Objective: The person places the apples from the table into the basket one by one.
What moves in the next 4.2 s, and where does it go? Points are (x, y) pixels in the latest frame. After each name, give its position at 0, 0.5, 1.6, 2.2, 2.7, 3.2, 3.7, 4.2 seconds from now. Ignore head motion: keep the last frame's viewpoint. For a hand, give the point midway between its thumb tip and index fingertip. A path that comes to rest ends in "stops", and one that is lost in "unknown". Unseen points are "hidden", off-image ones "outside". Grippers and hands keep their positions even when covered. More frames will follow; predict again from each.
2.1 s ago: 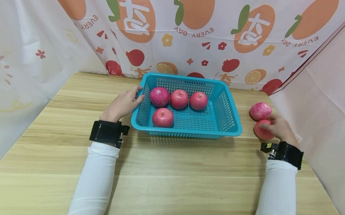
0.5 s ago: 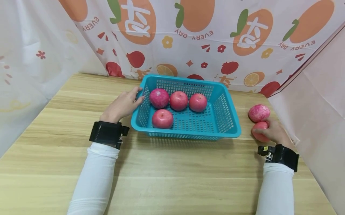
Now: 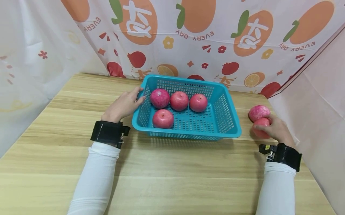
smooth red apple: (263, 128) (262, 124) (258, 116) (256, 112) (255, 109) (254, 106) (250, 105) (247, 102)
right hand: (251, 120) (250, 116) (247, 107) (245, 102) (244, 99) (243, 97) (238, 96) (235, 92)

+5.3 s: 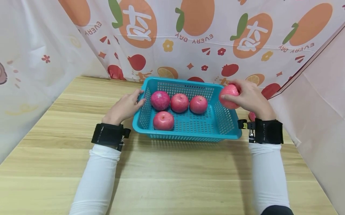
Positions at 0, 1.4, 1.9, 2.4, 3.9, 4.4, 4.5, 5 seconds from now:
smooth red apple: (231, 97) (214, 102) (209, 105) (204, 108) (192, 115) (191, 118) (191, 119) (188, 122)
right hand: (216, 89) (199, 98) (193, 101) (188, 104) (176, 113) (174, 117) (173, 118) (171, 122)

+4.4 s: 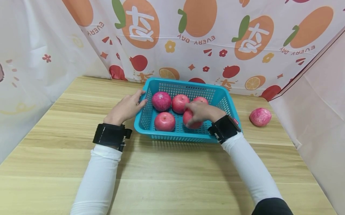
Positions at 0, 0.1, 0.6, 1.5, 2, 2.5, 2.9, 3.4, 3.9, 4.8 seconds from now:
right hand: (175, 117) (175, 119) (173, 122) (173, 123) (171, 113) (183, 104) (188, 101) (197, 98) (205, 96) (220, 92)

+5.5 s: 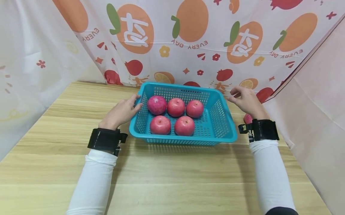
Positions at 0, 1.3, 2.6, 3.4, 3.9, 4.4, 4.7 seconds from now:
right hand: (220, 96) (231, 98) (241, 104) (243, 108) (245, 111) stops

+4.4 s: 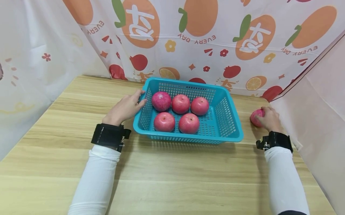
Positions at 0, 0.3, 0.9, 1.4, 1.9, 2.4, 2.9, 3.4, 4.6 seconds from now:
mottled pink apple: (259, 118) (259, 118) (259, 118) (259, 111) (257, 106) (256, 102) (255, 97) (253, 93) (243, 91)
right hand: (252, 112) (251, 112) (251, 114) (250, 107) (250, 102) (248, 98) (247, 94) (246, 89) (235, 87)

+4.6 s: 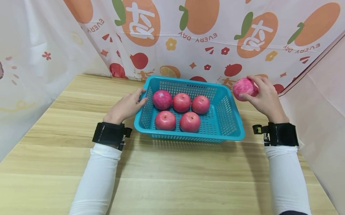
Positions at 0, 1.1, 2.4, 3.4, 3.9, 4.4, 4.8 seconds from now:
mottled pink apple: (245, 90) (236, 93) (219, 102) (212, 108) (210, 121) stops
right hand: (237, 86) (226, 90) (209, 99) (202, 106) (201, 110) (201, 115) (200, 114)

